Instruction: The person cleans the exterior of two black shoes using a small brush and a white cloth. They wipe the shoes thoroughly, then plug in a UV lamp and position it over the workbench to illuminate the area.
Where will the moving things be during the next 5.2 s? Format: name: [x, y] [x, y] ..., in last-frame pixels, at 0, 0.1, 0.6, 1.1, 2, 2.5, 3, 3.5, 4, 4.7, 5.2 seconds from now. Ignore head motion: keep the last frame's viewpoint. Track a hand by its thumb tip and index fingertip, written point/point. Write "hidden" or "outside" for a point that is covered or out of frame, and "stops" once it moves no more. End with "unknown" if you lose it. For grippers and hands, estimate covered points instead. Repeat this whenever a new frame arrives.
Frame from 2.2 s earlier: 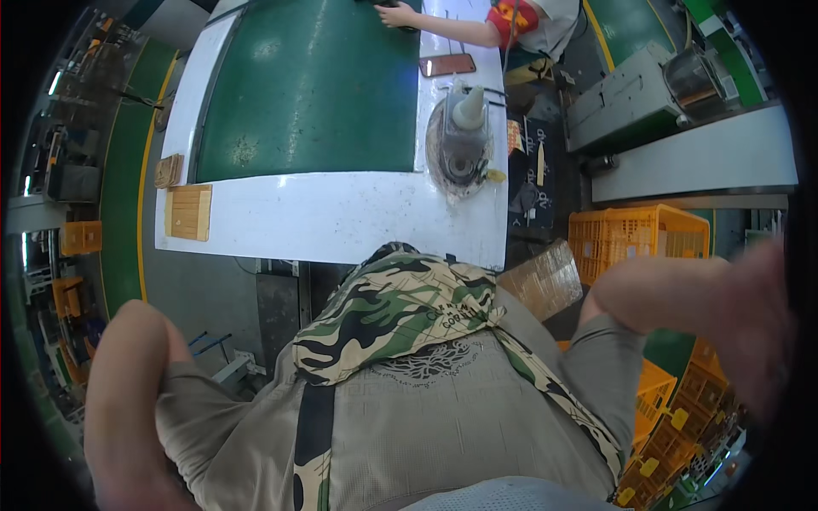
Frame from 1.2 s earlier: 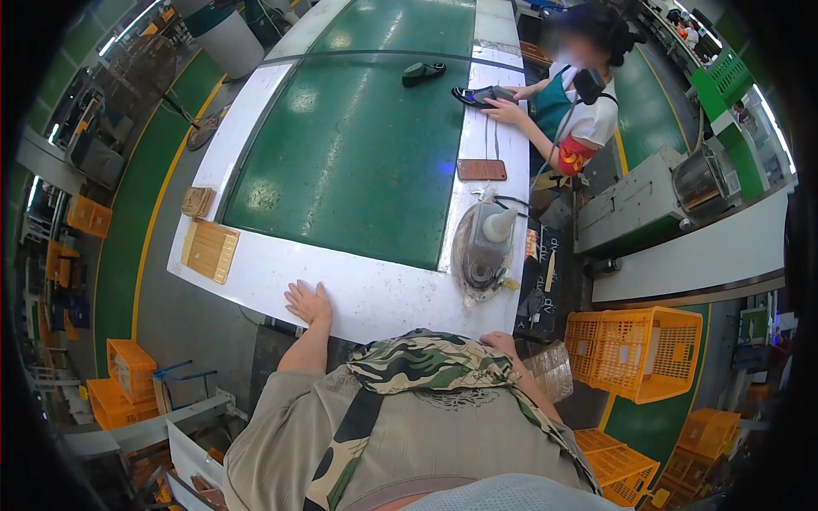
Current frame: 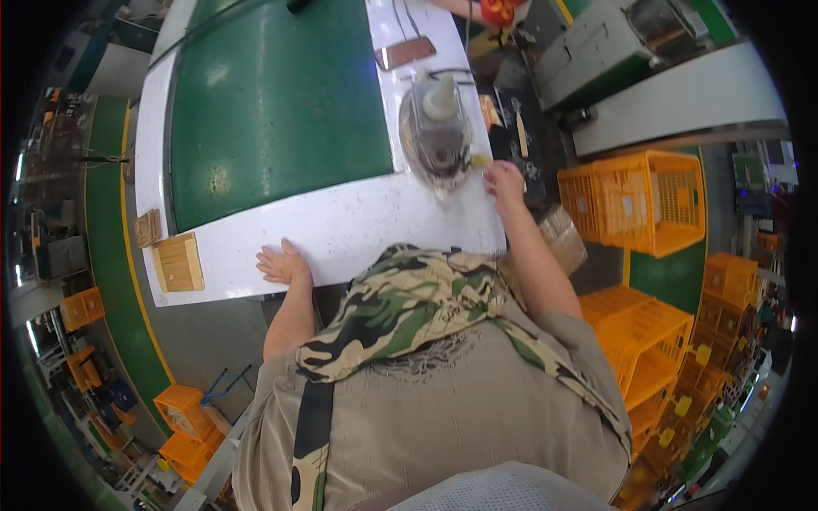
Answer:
small brush wrapped with white cloth: [479, 161] [477, 162] [479, 160] [443, 156] [432, 158] [450, 158] [441, 160] [310, 131] [258, 184] [228, 214] [225, 185]
glossy black shoe on green last: outside outside outside outside outside [292, 69] [240, 98] [171, 239] [198, 379] [218, 369] [256, 388]
left hand: [285, 240]/[264, 248] [285, 240]/[264, 247] [287, 239]/[265, 247] [287, 238]/[265, 247] [295, 112]/[299, 124] [310, 68]/[317, 82] [294, 118]/[293, 102] [269, 202]/[236, 174] [268, 253]/[236, 237] [295, 256]/[261, 231] [308, 289]/[295, 251]
right hand: [488, 167]/[492, 166] [481, 161]/[486, 161] [485, 154]/[488, 157] [454, 158]/[455, 153] [455, 171]/[453, 166] [462, 178]/[466, 174] [469, 164]/[472, 164] [336, 121]/[343, 116] [270, 177]/[274, 162] [243, 198]/[245, 180] [242, 171]/[247, 154]

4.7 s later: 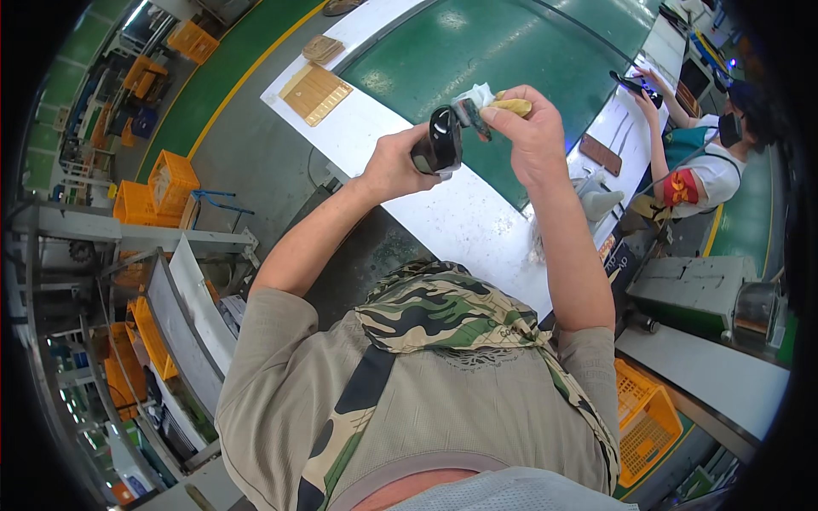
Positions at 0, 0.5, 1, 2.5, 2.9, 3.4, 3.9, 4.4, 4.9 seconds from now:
small brush wrapped with white cloth: [486, 105] [490, 91] [522, 138] [523, 93] [522, 74] [527, 54] [533, 49] [523, 85] [501, 125]
glossy black shoe on green last: [438, 143] [438, 172] [479, 179] [454, 162] [456, 139] [452, 110] [459, 96] [465, 108] [462, 121]
left hand: [440, 177]/[441, 138] [434, 201]/[447, 173] [464, 189]/[485, 172] [440, 191]/[453, 163] [448, 162]/[465, 142] [450, 128]/[468, 119] [460, 112]/[477, 108] [469, 106]/[482, 117] [459, 107]/[471, 123]
right hand: [487, 110]/[497, 104] [494, 98]/[507, 95] [525, 145]/[538, 143] [528, 99]/[541, 98] [528, 82]/[540, 81] [530, 61]/[543, 62] [539, 57]/[551, 56] [527, 92]/[540, 91] [505, 134]/[518, 128]

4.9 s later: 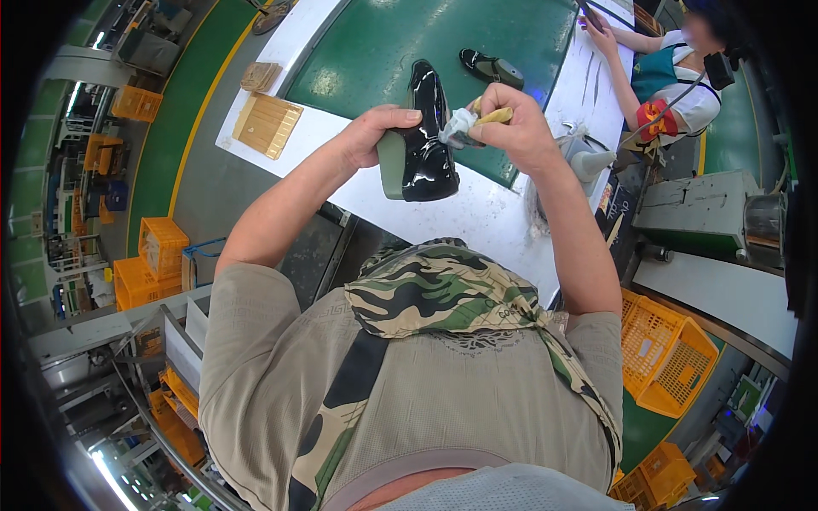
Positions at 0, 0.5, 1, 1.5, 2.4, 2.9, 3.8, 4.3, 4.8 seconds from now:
small brush wrapped with white cloth: [468, 124] [467, 151] [465, 161] [443, 151] [416, 166] [340, 210] [279, 262] [319, 236] [492, 197]
glossy black shoe on green last: [423, 137] [415, 162] [406, 176] [391, 179] [337, 244] [306, 327] [305, 446] stops
left hand: [416, 113]/[433, 123] [403, 132]/[428, 140] [385, 154]/[416, 159] [361, 168]/[400, 161] [311, 257]/[323, 236] [289, 348]/[291, 337] [321, 428]/[323, 424] [373, 329]/[368, 323] [374, 147]/[375, 157]
right hand: [474, 133]/[488, 122] [476, 159]/[494, 147] [474, 166]/[491, 160] [449, 157]/[459, 149] [423, 161]/[423, 157] [340, 201]/[338, 202] [274, 258]/[275, 255] [321, 230]/[327, 227] [498, 193]/[502, 194]

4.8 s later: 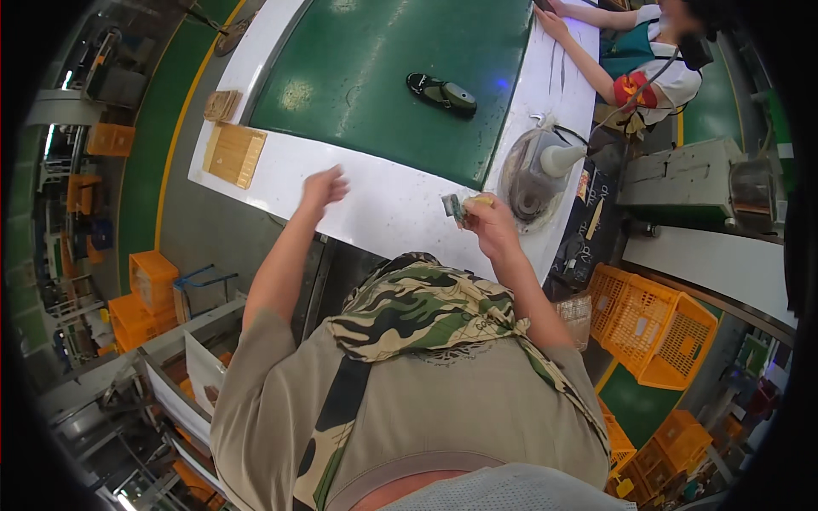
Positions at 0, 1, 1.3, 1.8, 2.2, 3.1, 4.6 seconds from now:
small brush wrapped with white cloth: [461, 207] [502, 157] [403, 129] [270, 207] [240, 256] [236, 229] [237, 259]
glossy black shoe on green last: [441, 95] [403, 87] [325, 179] [253, 293] [235, 300] [240, 325] [265, 320]
left hand: [339, 169]/[342, 178] [401, 111]/[408, 89] [353, 186]/[330, 156] [270, 263]/[241, 262] [255, 277]/[225, 274] [254, 296]/[230, 298] [290, 321]/[280, 296]
right hand: [467, 202]/[471, 203] [505, 157]/[512, 157] [406, 132]/[417, 125] [270, 208]/[278, 196] [240, 256]/[244, 244] [237, 231]/[238, 219] [240, 256]/[241, 246]

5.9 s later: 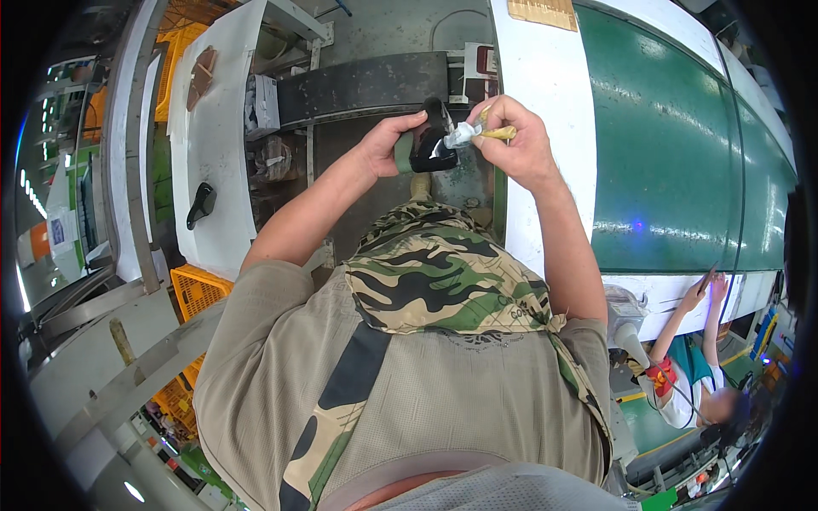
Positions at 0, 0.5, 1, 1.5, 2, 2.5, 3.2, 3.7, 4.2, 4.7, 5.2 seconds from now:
small brush wrapped with white cloth: [469, 134] [472, 125] [455, 102] [447, 78] [479, 121] [513, 172] [558, 339] [554, 327] hidden hidden hidden
glossy black shoe on green last: [429, 138] [428, 133] [412, 119] [344, 106] [228, 152] [200, 203] hidden hidden hidden hidden hidden
left hand: [424, 113]/[442, 123] [413, 115]/[436, 125] [394, 112]/[431, 114] [337, 106]/[362, 103] [219, 156]/[225, 153] [366, 176]/[369, 175] [406, 112]/[407, 103] [394, 158]/[395, 152] [393, 99]/[394, 95] outside unknown
right hand: [481, 140]/[495, 135] [486, 133]/[499, 128] [464, 110]/[480, 106] [450, 82]/[464, 80] [479, 122]/[488, 122] [515, 172]/[521, 174] [559, 348]/[555, 346] [565, 337]/[557, 337] [656, 347]/[653, 344] unknown

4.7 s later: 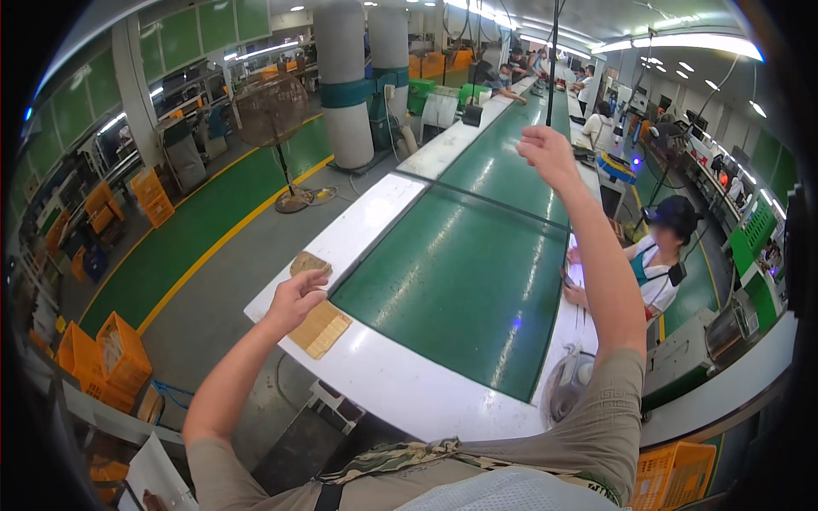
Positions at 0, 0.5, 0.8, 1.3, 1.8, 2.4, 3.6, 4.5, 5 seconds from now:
black gooseneck clamp lamp with cord and plug: [553, 57] [502, 43] [496, 25] [480, 27] [479, 33] [456, 27] [443, 42] [430, 73] [432, 105]
left hand: [323, 294]/[322, 275] [422, 135]/[419, 119] [474, 96]/[466, 81] [495, 63]/[501, 61] [461, 33]/[470, 36] [455, 31]/[466, 46] [408, 19]/[421, 29] [362, 75]/[383, 77] [335, 44]/[353, 50]
right hand: [527, 139]/[527, 131] [496, 3]/[503, 0] outside outside [505, 25]/[521, 22] [489, 34]/[506, 30] [510, 71]/[514, 61] [527, 121]/[526, 106] [532, 160]/[541, 151]

